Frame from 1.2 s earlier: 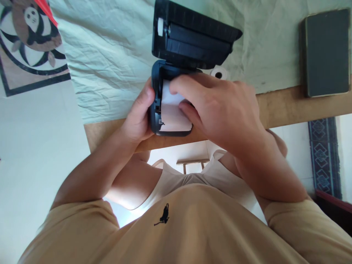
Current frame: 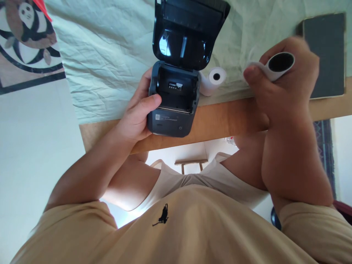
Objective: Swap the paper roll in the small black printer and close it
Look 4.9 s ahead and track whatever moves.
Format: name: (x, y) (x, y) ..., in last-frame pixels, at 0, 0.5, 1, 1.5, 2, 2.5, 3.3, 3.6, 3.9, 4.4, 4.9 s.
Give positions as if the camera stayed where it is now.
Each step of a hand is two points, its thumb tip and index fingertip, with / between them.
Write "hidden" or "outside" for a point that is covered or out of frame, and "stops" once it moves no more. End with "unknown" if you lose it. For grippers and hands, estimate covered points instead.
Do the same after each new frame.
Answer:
thin white paper roll with wide black core: (271, 68) (265, 59) (263, 59) stops
white paper roll with narrow black core: (213, 81) (213, 81) (213, 81) (213, 81) (217, 81) (222, 80) (213, 88) (215, 88) (240, 59) (181, 88) (172, 99)
left hand: (160, 89)/(166, 71) (160, 91)/(166, 70) (159, 90)/(165, 70) (158, 92)/(166, 70) (160, 91)/(166, 70) (158, 91)/(166, 70) (158, 98)/(164, 70) (159, 97)/(165, 69) (161, 96)/(166, 68) (158, 100)/(163, 70) (147, 97)/(163, 72)
right hand: (239, 69)/(257, 75) (255, 78)/(270, 31) unknown

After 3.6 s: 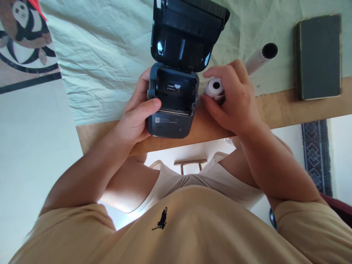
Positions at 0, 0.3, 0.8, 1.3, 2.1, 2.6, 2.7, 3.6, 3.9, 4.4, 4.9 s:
small black label printer: (173, 94) (173, 94) (171, 96) (170, 96) (174, 94) (173, 102) (173, 102) (174, 101) (174, 97) (173, 98) (173, 95)
white paper roll with narrow black core: (213, 89) (238, 61) (179, 90) (170, 101) (175, 105) hidden hidden hidden hidden hidden hidden
left hand: (157, 98)/(163, 70) (159, 97)/(164, 69) (156, 101)/(161, 71) (145, 98)/(161, 73) (166, 123)/(158, 64) (148, 106)/(163, 74) (149, 99)/(168, 83) (143, 77)/(164, 70) (149, 77)/(170, 80) (152, 77)/(165, 88) (141, 69)/(173, 77)
right hand: (207, 95)/(204, 77) (223, 90)/(261, 24) (177, 96)/(173, 83) (172, 107)/(176, 114) unknown

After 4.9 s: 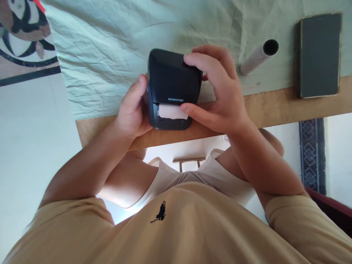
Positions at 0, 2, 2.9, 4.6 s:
thin white paper roll with wide black core: (260, 57) (260, 57) (260, 57) (208, 96)
white paper roll with narrow black core: hidden (233, 66) (216, 73) (216, 74)
left hand: (143, 62)/(174, 71) (149, 74)/(172, 80) (139, 75)/(174, 77) (140, 69)/(166, 87)
right hand: (180, 107)/(178, 61) (207, 73)/(225, 74) (205, 88)/(209, 64) (209, 81)/(220, 84)

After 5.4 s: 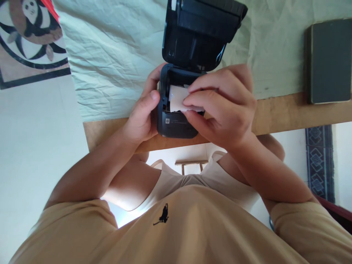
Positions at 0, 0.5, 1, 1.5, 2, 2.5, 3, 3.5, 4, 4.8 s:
left hand: (151, 80)/(175, 72) (179, 116)/(170, 62) (177, 121)/(161, 60) (169, 91)/(176, 85) (161, 97)/(176, 88) (144, 74)/(172, 77) (148, 73)/(175, 77) (154, 84)/(168, 89) (156, 84)/(170, 86) (153, 74)/(176, 80)
right hand: (188, 105)/(184, 108) (228, 91)/(222, 84) (287, 64)/(257, 83) (201, 101)/(220, 120) (190, 105)/(218, 117) (196, 101)/(212, 114) (193, 102)/(210, 114) (195, 103)/(210, 114) stops

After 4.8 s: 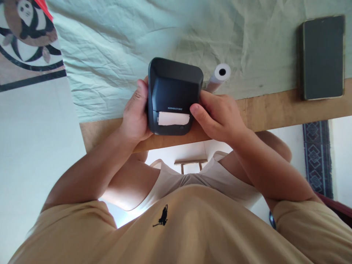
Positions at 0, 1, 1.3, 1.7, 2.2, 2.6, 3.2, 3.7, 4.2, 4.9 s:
small black label printer: (174, 96) (173, 94) (177, 89) (173, 91) (173, 93) (174, 94) (172, 92) (174, 93) stops
thin white paper roll with wide black core: hidden hidden (176, 95) (176, 94) (174, 97) (178, 98) (292, 40) (257, 71) (255, 64) (246, 63)
left hand: (147, 74)/(171, 80) (142, 75)/(167, 75) (142, 86)/(168, 80) (148, 81)/(171, 76) (150, 83)/(166, 92) (149, 84)/(167, 94) (136, 69)/(172, 80) (140, 70)/(175, 78) (149, 75)/(173, 78) (150, 75)/(175, 75)
right hand: (188, 103)/(204, 114) (186, 110)/(220, 116) (212, 75)/(235, 99) (190, 77)/(193, 82) (179, 102)/(173, 97) (184, 106)/(169, 85) (235, 56)/(245, 50) (226, 76)/(253, 70) (238, 78)/(252, 40) (235, 81)/(237, 62)

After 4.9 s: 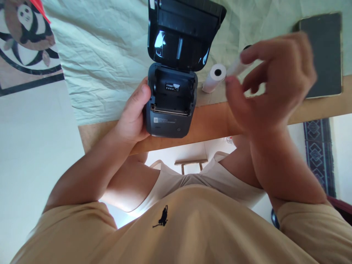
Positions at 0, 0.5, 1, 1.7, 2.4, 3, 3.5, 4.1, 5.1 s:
small black label printer: (172, 94) (172, 94) (172, 93) (171, 96) (172, 95) (174, 95) (174, 101) stops
white paper roll with narrow black core: (215, 78) (209, 87) (210, 87) (179, 85) (172, 98) (175, 104) hidden hidden hidden
left hand: (145, 76)/(170, 76) (144, 77)/(170, 79) (147, 82)/(170, 78) (152, 89)/(166, 84) (142, 88)/(163, 88) (168, 122)/(161, 62) (167, 122)/(156, 64) (152, 97)/(167, 86) (156, 95)/(168, 82)
right hand: (230, 81)/(232, 62) (207, 101)/(198, 80) (211, 101)/(204, 78) (186, 94)/(171, 82) (178, 98)/(171, 106) (207, 90)/(209, 80) (212, 82)/(203, 72) (178, 111)/(178, 73) (174, 112)/(173, 74)

